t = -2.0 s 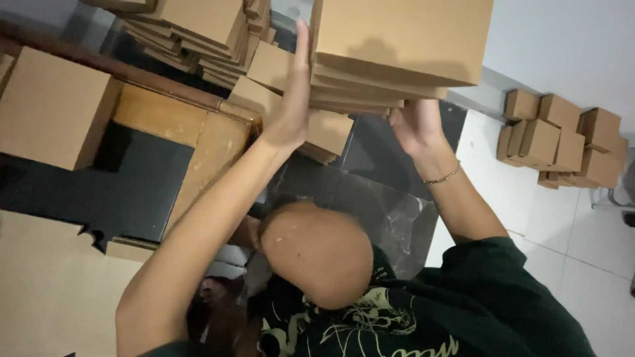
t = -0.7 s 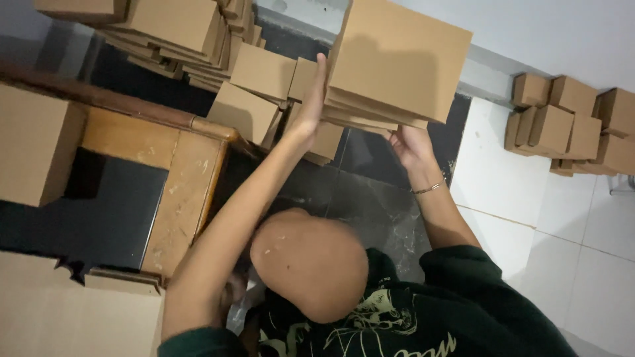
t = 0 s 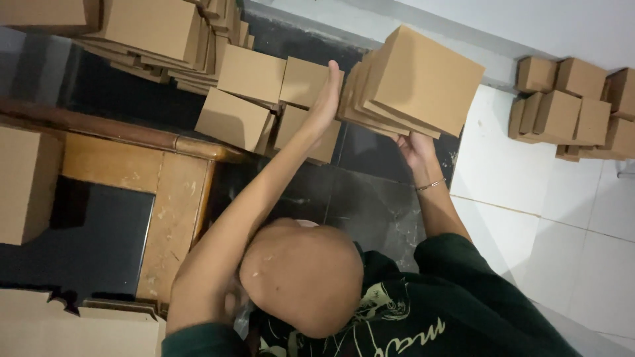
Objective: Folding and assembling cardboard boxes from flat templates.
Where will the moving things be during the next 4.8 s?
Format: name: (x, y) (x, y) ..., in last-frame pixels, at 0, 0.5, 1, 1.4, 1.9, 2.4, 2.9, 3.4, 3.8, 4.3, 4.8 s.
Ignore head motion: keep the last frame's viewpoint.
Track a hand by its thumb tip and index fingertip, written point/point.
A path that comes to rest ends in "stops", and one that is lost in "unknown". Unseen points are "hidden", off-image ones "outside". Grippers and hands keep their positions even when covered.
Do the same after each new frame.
stack of folded brown boxes: (413, 84) (403, 86) (385, 94) (374, 96) (373, 98) (364, 94) (365, 81) (366, 79) (355, 81) (328, 145) hidden
left hand: (333, 67)/(338, 68) (328, 61)/(327, 63) (323, 63)/(323, 62) (323, 67)/(324, 65) (321, 66)/(321, 66) (319, 63)/(319, 62) (319, 62)/(321, 59) (293, 37)/(298, 31) (290, 46)/(294, 39) (165, 132)/(157, 115) (47, 220)/outside
right hand: (408, 114)/(401, 109) (400, 102)/(404, 103) (387, 111)/(389, 112) (381, 107)/(378, 112) (377, 112)/(376, 120) (371, 105)/(368, 112) (374, 76)/(395, 48) (411, 72)/(392, 74) (372, 88)/(358, 96) (426, 68)/(436, 49) (123, 133)/(51, 58)

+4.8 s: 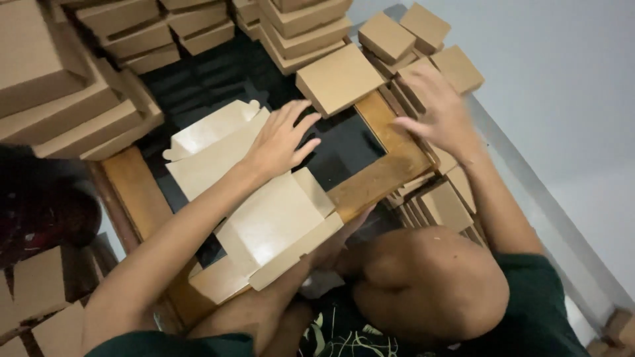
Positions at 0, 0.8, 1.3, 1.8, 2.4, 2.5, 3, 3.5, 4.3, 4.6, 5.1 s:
single folded brown box: (339, 79) (321, 63) (282, 53) (214, 60) (166, 17) (142, 2) stops
flat cardboard box template: (253, 198) (253, 198) (253, 198) (253, 198) (253, 198) (253, 198) (253, 198) (253, 198) (250, 147) stops
left hand: (315, 141)/(316, 114) (308, 138)/(287, 141) (313, 141)/(296, 144) (329, 125)/(312, 136) (327, 133)/(315, 133) (326, 133)/(313, 133) (284, 125)/(284, 109) (245, 104)/(242, 87) (243, 103)/(238, 79) stops
right hand: (392, 121)/(402, 74) (338, 105)/(308, 67) (302, 108)/(280, 60) (254, 108)/(226, 75) (226, 72)/(219, 51) (230, 77)/(220, 64) (257, 71)/(255, 64) (258, 98)/(266, 67) (269, 88)/(273, 54) (267, 89)/(271, 57) (267, 88)/(272, 60)

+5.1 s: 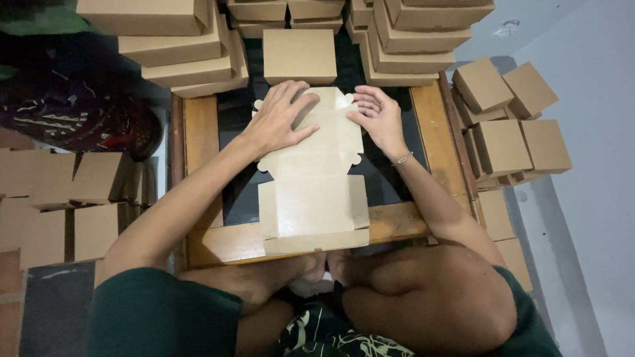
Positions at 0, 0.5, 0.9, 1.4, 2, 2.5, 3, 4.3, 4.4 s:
left hand: (317, 128)/(317, 99) (318, 126)/(314, 96) (323, 122)/(314, 88) (317, 114)/(309, 88) (318, 113)/(311, 86) (313, 107)/(312, 85) (296, 111)/(295, 101) (316, 133)/(299, 122) (325, 141)/(313, 120)
right hand: (344, 115)/(357, 89) (325, 115)/(329, 85) (324, 116)/(326, 90) (327, 113)/(328, 86) (327, 110)/(335, 83) (337, 108)/(342, 85) (347, 110)/(346, 90) (357, 118)/(347, 121) (360, 119)/(350, 123)

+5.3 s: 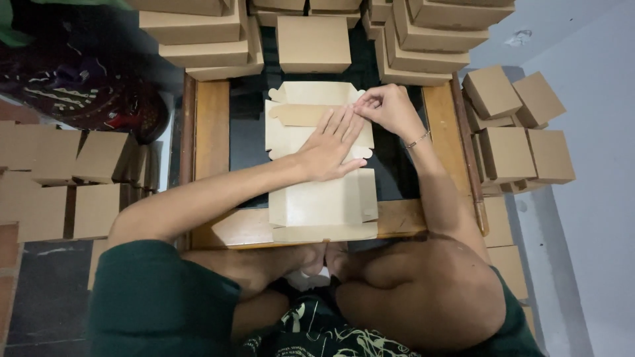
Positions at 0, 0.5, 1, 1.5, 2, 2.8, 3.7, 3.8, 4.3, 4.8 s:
flat cardboard box template: (321, 171) (321, 169) (320, 169) (320, 169) (315, 169) (317, 168) (310, 168) (308, 169) (311, 165) (307, 172)
left hand: (365, 163)/(361, 119) (364, 161)/(362, 124) (359, 161)/(361, 124) (356, 162)/(361, 123) (353, 163)/(361, 129) (355, 162)/(355, 133) (347, 154)/(344, 124) (342, 148)/(342, 128) (349, 141)/(344, 97) (354, 143)/(354, 84)
right hand: (360, 112)/(359, 106) (360, 106)/(360, 102) (360, 107)/(363, 102) (348, 104)/(357, 99) (325, 104)/(332, 100) (292, 103)/(298, 103) (335, 105)/(340, 102) (340, 106)/(344, 107) (347, 106)/(362, 107) (336, 122)/(344, 104)

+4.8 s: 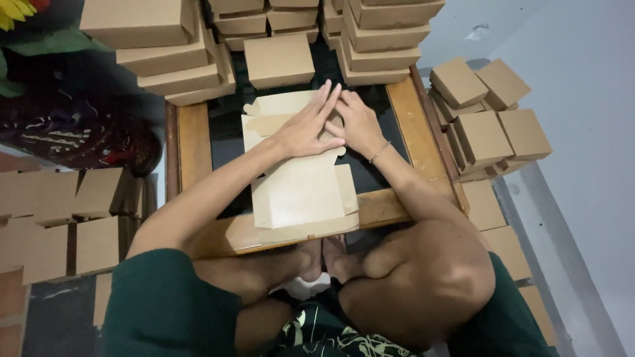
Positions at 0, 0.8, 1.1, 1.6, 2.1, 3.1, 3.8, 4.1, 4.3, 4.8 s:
flat cardboard box template: (300, 174) (304, 167) (303, 167) (301, 164) (301, 163) (303, 164) (296, 162) (298, 158) (303, 158) (308, 154)
left hand: (343, 143)/(340, 88) (320, 149)/(323, 103) (303, 146)/(307, 107) (298, 131)/(292, 101) (287, 123)/(279, 106) (282, 124)/(265, 104) (272, 113)/(262, 105) (275, 99)/(275, 92) (282, 101)/(285, 98) (292, 99)/(298, 94)
right hand: (325, 124)/(331, 107) (322, 127)/(323, 115) (322, 124)/(322, 113) (320, 120)/(323, 108) (322, 119)/(328, 105) (345, 97)/(347, 109) (318, 101)/(320, 102) (299, 146)/(307, 141) (303, 162)/(305, 140) (310, 160)/(308, 136)

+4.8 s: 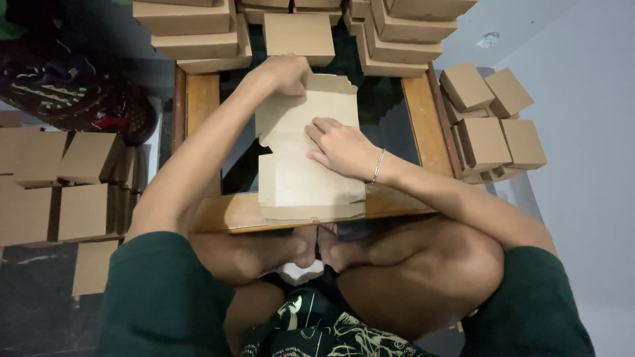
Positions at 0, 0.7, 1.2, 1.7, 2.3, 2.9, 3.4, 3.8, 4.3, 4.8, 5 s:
flat cardboard box template: (310, 148) (312, 139) (312, 131) (313, 136) (311, 130) (313, 139) (314, 139) (313, 141) (312, 146) stops
left hand: (294, 93)/(300, 88) (299, 73)/(295, 73) (299, 69)/(305, 56) (299, 75)/(299, 72) (321, 47)/(296, 74) (323, 97)/(309, 85) (323, 102)/(313, 95) (328, 112)/(316, 108) (345, 113)/(321, 108) (316, 130)/(322, 113) (311, 127)/(324, 114)
right hand: (312, 152)/(310, 128) (312, 130)/(315, 117) (320, 140)/(321, 125) (309, 152)/(308, 121) (309, 153)/(309, 118) (310, 156)/(311, 121) (312, 155)/(311, 121) (310, 160)/(311, 122) (310, 162)/(315, 136) (312, 171)/(318, 139) (316, 169)/(324, 150)

